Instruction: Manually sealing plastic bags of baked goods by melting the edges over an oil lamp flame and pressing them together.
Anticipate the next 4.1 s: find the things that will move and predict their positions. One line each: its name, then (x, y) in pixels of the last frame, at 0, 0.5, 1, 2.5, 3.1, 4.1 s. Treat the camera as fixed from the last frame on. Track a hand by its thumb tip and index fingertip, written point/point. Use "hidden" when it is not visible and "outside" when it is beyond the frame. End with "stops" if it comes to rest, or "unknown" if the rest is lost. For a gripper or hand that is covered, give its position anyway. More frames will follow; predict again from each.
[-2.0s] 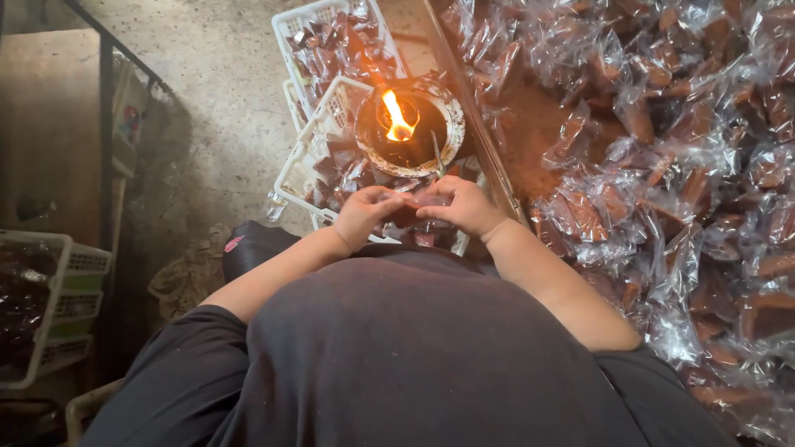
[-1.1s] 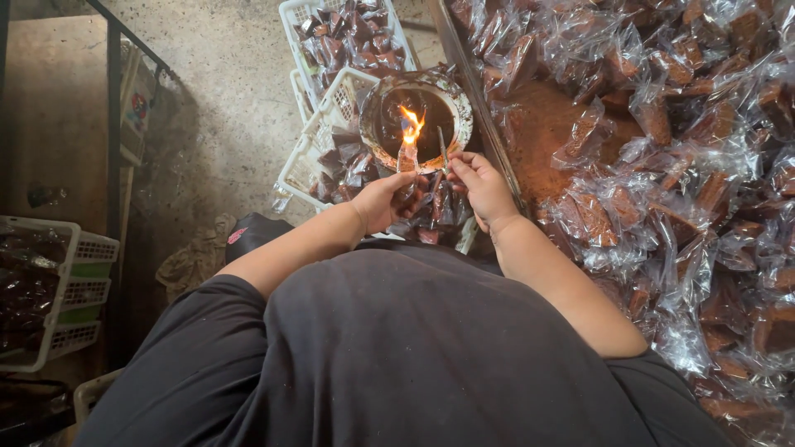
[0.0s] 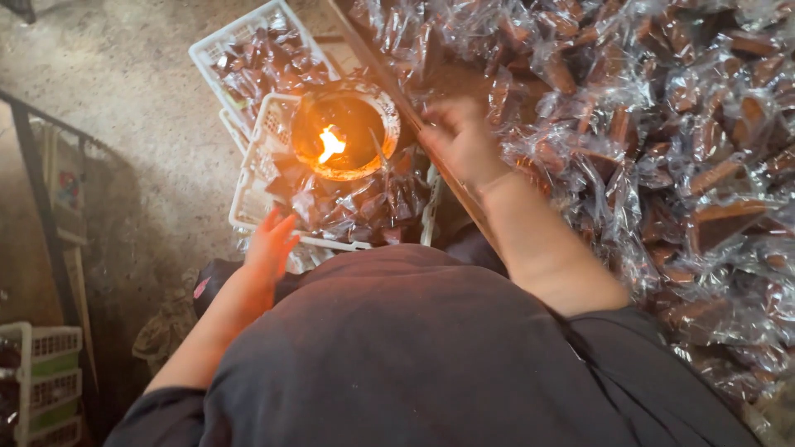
brown cake slice in clear bag: hidden hidden hidden (359, 185) (357, 200) (374, 203)
left hand: (288, 222)/(280, 209) (277, 283)/(276, 272) (279, 283)/(276, 272) (355, 203)/(348, 184) (346, 198)/(342, 195) (384, 208)/(382, 204)
right hand: (427, 133)/(428, 118) (508, 82)/(542, 61) (494, 76)/(535, 49) (384, 173)/(383, 161) (377, 187)/(382, 186) (374, 178)/(375, 174)

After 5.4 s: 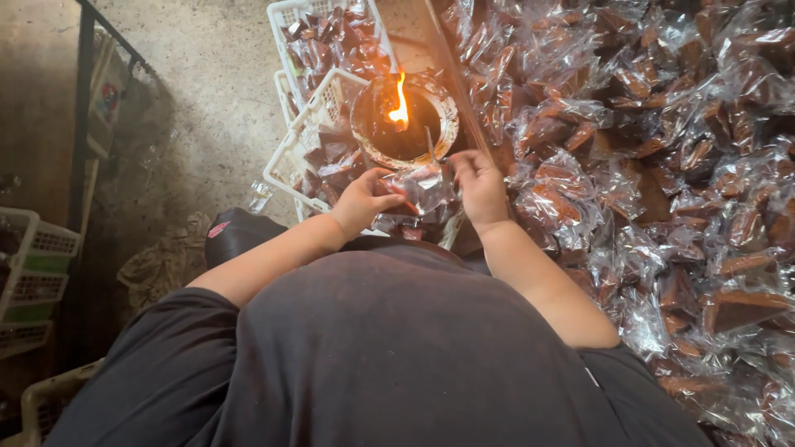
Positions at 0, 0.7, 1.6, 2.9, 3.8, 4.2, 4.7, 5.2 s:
brown cake slice in clear bag: (412, 191) (407, 191) (402, 170) hidden hidden hidden hidden hidden
brown cake slice in clear bag: hidden hidden hidden (569, 127) (397, 184) (406, 182) (408, 192) (408, 193)
left hand: (405, 202)/(398, 177) (394, 186)/(387, 180) (412, 172)/(415, 180) (400, 198)/(395, 180) (403, 195)/(395, 158) (396, 187)/(386, 168) (397, 190)/(391, 188) (394, 190)/(390, 192)
right hand: (449, 165)/(444, 162) (428, 181)/(431, 185) (442, 163)/(439, 157) (550, 120)/(565, 120) (415, 189)/(417, 178) (431, 171)/(441, 165) (427, 179)/(428, 149) (424, 182)/(420, 173)

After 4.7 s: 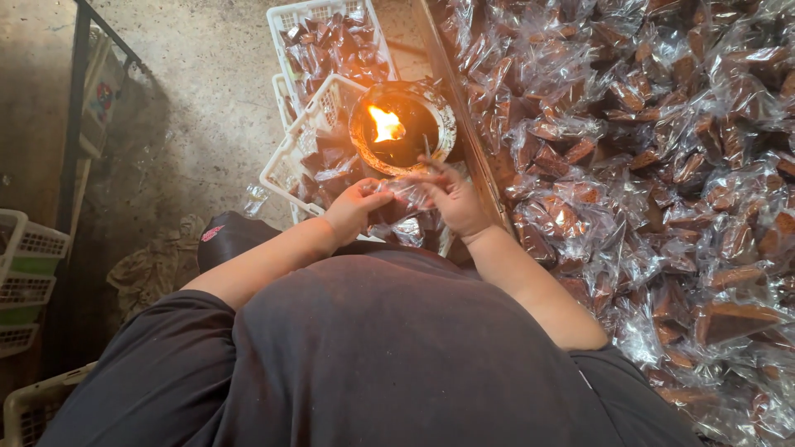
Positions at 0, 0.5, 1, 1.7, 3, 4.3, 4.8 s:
brown cake slice in clear bag: (404, 199) (404, 200) (411, 195) (415, 181) hidden hidden hidden
brown cake slice in clear bag: hidden hidden hidden hidden (474, 155) (400, 193) (408, 194)
left hand: (393, 197)/(387, 195) (390, 196)/(386, 199) (411, 224)/(402, 206) (418, 202)/(415, 201) (397, 188)/(408, 190) (394, 189)/(385, 190) (411, 223)/(408, 214)
right hand: (424, 187)/(425, 157) (420, 190)/(416, 180) (438, 170)/(437, 173) (429, 171)/(424, 172) (473, 161)/(476, 138) (420, 188)/(423, 190) (440, 166)/(439, 154)

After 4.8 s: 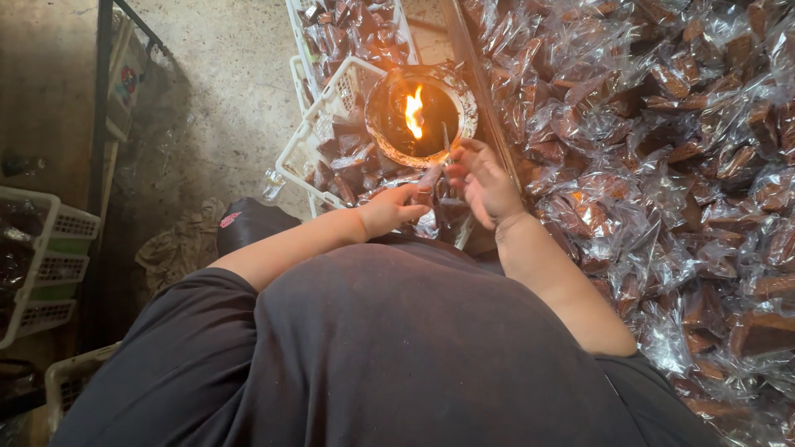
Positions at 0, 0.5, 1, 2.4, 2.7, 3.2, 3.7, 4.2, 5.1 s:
brown cake slice in clear bag: (426, 185) (415, 162) (439, 177) hidden hidden hidden hidden hidden hidden
brown cake slice in clear bag: hidden hidden hidden (557, 139) (418, 187) (415, 187) (417, 173) (431, 174) hidden
left hand: (429, 215)/(426, 205) (415, 173)/(418, 183) (431, 200)/(429, 187) (418, 196)/(418, 181) (415, 194)/(411, 181) (406, 179)/(404, 174) (424, 194)/(423, 188) (436, 189)/(440, 188) (370, 181)/(350, 170)
right hand: (461, 158)/(459, 145) (487, 141)/(481, 135) (451, 166)/(447, 170) (534, 134)/(540, 129) (443, 182)/(453, 153) (433, 193)/(433, 190) (481, 147)/(479, 153) (444, 167)/(444, 168) (527, 147)/(555, 132)

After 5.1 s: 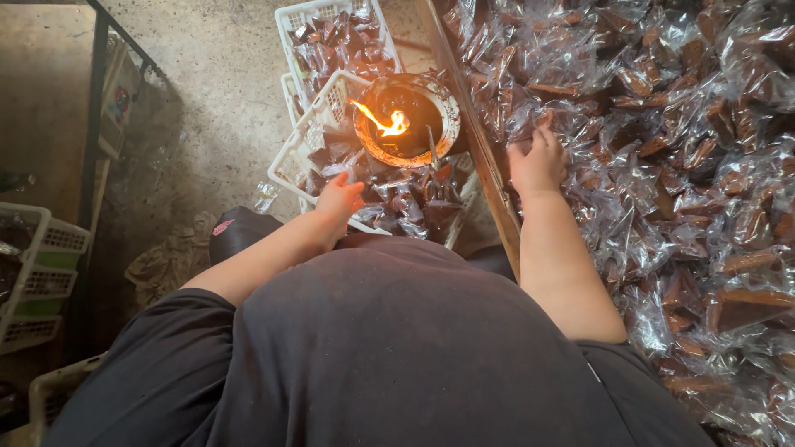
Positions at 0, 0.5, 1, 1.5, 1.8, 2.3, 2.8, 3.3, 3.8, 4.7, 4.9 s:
brown cake slice in clear bag: (534, 125) (558, 127) (410, 179) (405, 180) (415, 187) (408, 190) (402, 163) (417, 182) (400, 207) hidden hidden
brown cake slice in clear bag: hidden hidden hidden hidden hidden hidden hidden hidden hidden (532, 135) (402, 184)
left hand: (361, 184)/(342, 175) (387, 192)/(384, 182) (392, 178)/(393, 171) (394, 181)/(391, 177) (397, 183)/(396, 184) (392, 183)/(387, 172) (411, 182)/(411, 187) (420, 204)/(416, 199) (400, 192)/(393, 190) (401, 197)/(398, 167) (408, 199)/(403, 170)
right hand: (509, 147)/(534, 133) (534, 135)/(564, 126) (433, 171)/(432, 164) (423, 185)/(421, 177) (434, 170)/(458, 123) (419, 183)/(427, 197) (460, 148)/(457, 151) (432, 159)/(429, 165) (435, 168)/(443, 177) (505, 133)/(529, 130) (417, 190)/(429, 158)

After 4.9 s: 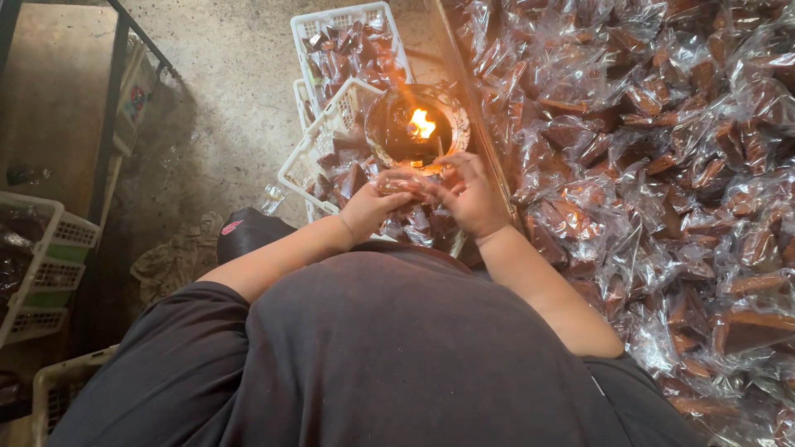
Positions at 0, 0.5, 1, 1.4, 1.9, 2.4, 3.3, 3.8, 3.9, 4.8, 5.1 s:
brown cake slice in clear bag: (411, 186) (420, 202) (418, 197) (424, 192) (406, 168) (412, 184) hidden hidden hidden hidden hidden
brown cake slice in clear bag: hidden hidden hidden hidden hidden hidden (534, 151) (422, 181) (419, 185) (414, 187) (422, 194)
left hand: (416, 201)/(412, 172) (415, 196)/(412, 196) (417, 211)/(413, 187) (432, 218)/(423, 215) (409, 171)/(421, 180) (410, 197)/(404, 180) (392, 202)/(390, 190) (408, 203)/(406, 173) (408, 204)/(407, 178) (401, 187)/(397, 177) (420, 212)/(415, 198)
right hand: (425, 193)/(439, 161) (435, 180)/(442, 149) (430, 186)/(431, 194) (431, 179)/(428, 174) (461, 158)/(458, 155) (437, 172)/(439, 178) (515, 167)/(537, 152) (414, 199)/(435, 176) (417, 206)/(431, 175) (432, 178)/(437, 182) (435, 182)/(435, 181)

